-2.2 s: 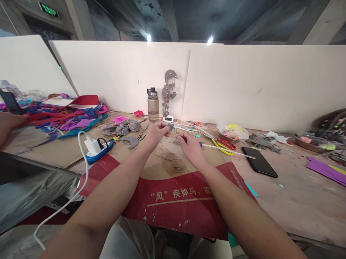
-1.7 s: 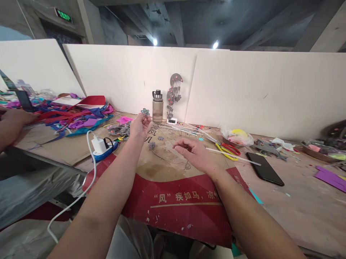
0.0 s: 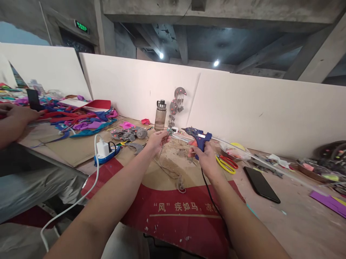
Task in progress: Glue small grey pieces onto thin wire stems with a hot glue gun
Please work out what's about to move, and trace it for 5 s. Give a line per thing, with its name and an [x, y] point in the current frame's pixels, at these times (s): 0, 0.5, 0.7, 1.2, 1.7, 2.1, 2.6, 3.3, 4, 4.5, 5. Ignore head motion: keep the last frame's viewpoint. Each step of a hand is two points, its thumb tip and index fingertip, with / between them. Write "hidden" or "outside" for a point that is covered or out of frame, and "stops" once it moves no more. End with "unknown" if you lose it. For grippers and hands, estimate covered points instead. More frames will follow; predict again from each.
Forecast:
small grey ornament on a thin cord: [170, 132] [172, 133] [173, 133] [173, 134] [173, 134] [171, 133] [173, 133] [185, 142] [186, 143] [188, 144] [192, 147]
blue hot glue gun: [199, 137] [191, 141] [190, 142] [189, 142] [189, 143] [191, 142] [200, 154] [207, 161] stops
left hand: [170, 133]/[168, 133] [172, 134]/[170, 135] [172, 134]/[170, 135] [175, 135]/[171, 136] [175, 136]/[172, 137] [172, 133]/[169, 135] [174, 133]/[171, 135] [183, 144]/[181, 144] [183, 146]/[182, 147] [189, 147]/[185, 150] [183, 145]/[181, 149]
right hand: [193, 146]/[196, 143] [188, 150]/[189, 142] [188, 150]/[189, 141] [187, 151]/[187, 146] [187, 151]/[187, 146] [187, 150]/[188, 144] [200, 158]/[206, 162] [186, 146]/[188, 148] [187, 145]/[188, 151] [190, 147]/[190, 150] [194, 148]/[195, 151]

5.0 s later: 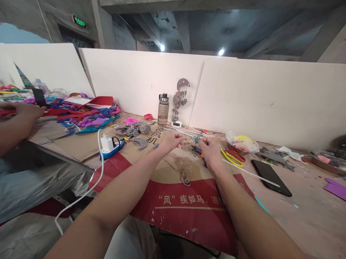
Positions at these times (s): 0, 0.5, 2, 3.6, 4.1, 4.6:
small grey ornament on a thin cord: [196, 140] [192, 143] [190, 145] [166, 118] [173, 122] [177, 125]
blue hot glue gun: [198, 150] hidden hidden [204, 147] [202, 130] [196, 132]
left hand: [187, 138]/[184, 143] [188, 138]/[190, 141] [188, 146]/[187, 148] [168, 119]/[166, 122] [174, 123]/[171, 128] [178, 125]/[175, 130]
right hand: [199, 140]/[199, 144] [195, 143]/[196, 147] [193, 145]/[193, 147] [202, 148]/[206, 151] [197, 139]/[201, 133] [194, 143]/[193, 137]

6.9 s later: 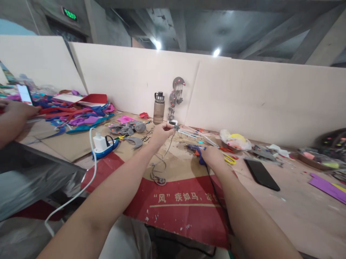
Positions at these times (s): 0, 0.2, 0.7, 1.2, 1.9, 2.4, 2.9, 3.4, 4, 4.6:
small grey ornament on a thin cord: [177, 128] [180, 132] [184, 134] [186, 135] [184, 136] [184, 137] [185, 139] [186, 139] [183, 140] [184, 142]
blue hot glue gun: [198, 151] [207, 152] stops
left hand: [177, 130]/[174, 130] [180, 136]/[178, 134] [186, 138]/[182, 135] [188, 138]/[185, 138] [183, 139]/[182, 140] [183, 140]/[180, 141] [186, 141]/[182, 141] [187, 140]/[184, 142] [183, 141]/[180, 143] [185, 143]/[182, 144]
right hand: [199, 147]/[205, 150] [197, 139]/[199, 143] [185, 139]/[186, 140] [189, 137]/[186, 142] [186, 138]/[184, 142] [186, 140]/[186, 144] [186, 140]/[187, 144] [187, 140]/[188, 143] [185, 141]/[186, 144] [186, 143]/[186, 146]

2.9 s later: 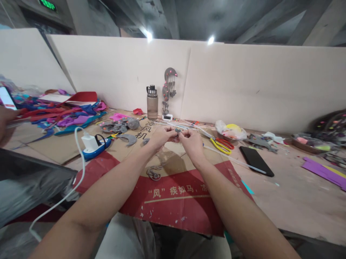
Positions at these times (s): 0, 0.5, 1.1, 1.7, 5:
small grey ornament on a thin cord: [178, 132] [179, 132] [177, 134] [178, 136] [162, 121]
left hand: [179, 135]/[175, 135] [180, 134]/[177, 136] [176, 135]/[174, 137] [178, 137]/[176, 138] [160, 120]/[159, 122]

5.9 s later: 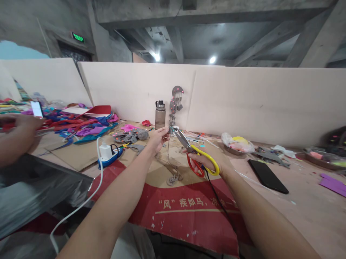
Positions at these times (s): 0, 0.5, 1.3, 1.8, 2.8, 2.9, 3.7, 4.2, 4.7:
small grey ornament on a thin cord: [171, 130] [172, 131] [173, 133] [172, 132] [170, 128] [171, 128] [175, 131] [176, 134] [177, 135]
blue hot glue gun: [201, 155] [201, 155] [201, 155] [201, 155] [201, 155] [201, 155] [207, 144] [202, 137] [197, 138]
scissors with yellow and red handles: [195, 153] [195, 154] [196, 155] [196, 155] [178, 171] [181, 170] stops
left hand: [170, 129]/[169, 131] [172, 130]/[171, 132] [172, 132]/[172, 134] [173, 132]/[173, 133] [169, 129]/[167, 130] [170, 129]/[168, 130] [176, 132]/[172, 135] [176, 135]/[173, 137] [178, 134]/[174, 136]
right hand: [188, 154]/[185, 152] [188, 154]/[184, 153] [188, 156]/[186, 157] [188, 155]/[186, 157] [181, 171]/[181, 170] [184, 162]/[185, 166] [201, 150]/[201, 151] [197, 144]/[198, 144] [193, 147]/[195, 145]

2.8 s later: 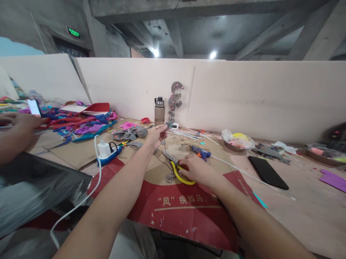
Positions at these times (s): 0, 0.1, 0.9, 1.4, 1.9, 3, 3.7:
small grey ornament on a thin cord: [169, 125] [170, 125] [174, 128] [175, 131] stops
blue hot glue gun: [201, 152] [201, 152] [207, 141] [201, 133] [196, 135] stops
left hand: [168, 126]/[166, 127] [169, 126]/[167, 127] [175, 129]/[171, 132] [175, 131]/[172, 134] stops
right hand: [180, 169]/[181, 167] [183, 159]/[185, 163] [200, 147]/[201, 148] [197, 141]/[197, 141] [192, 143]/[194, 142] stops

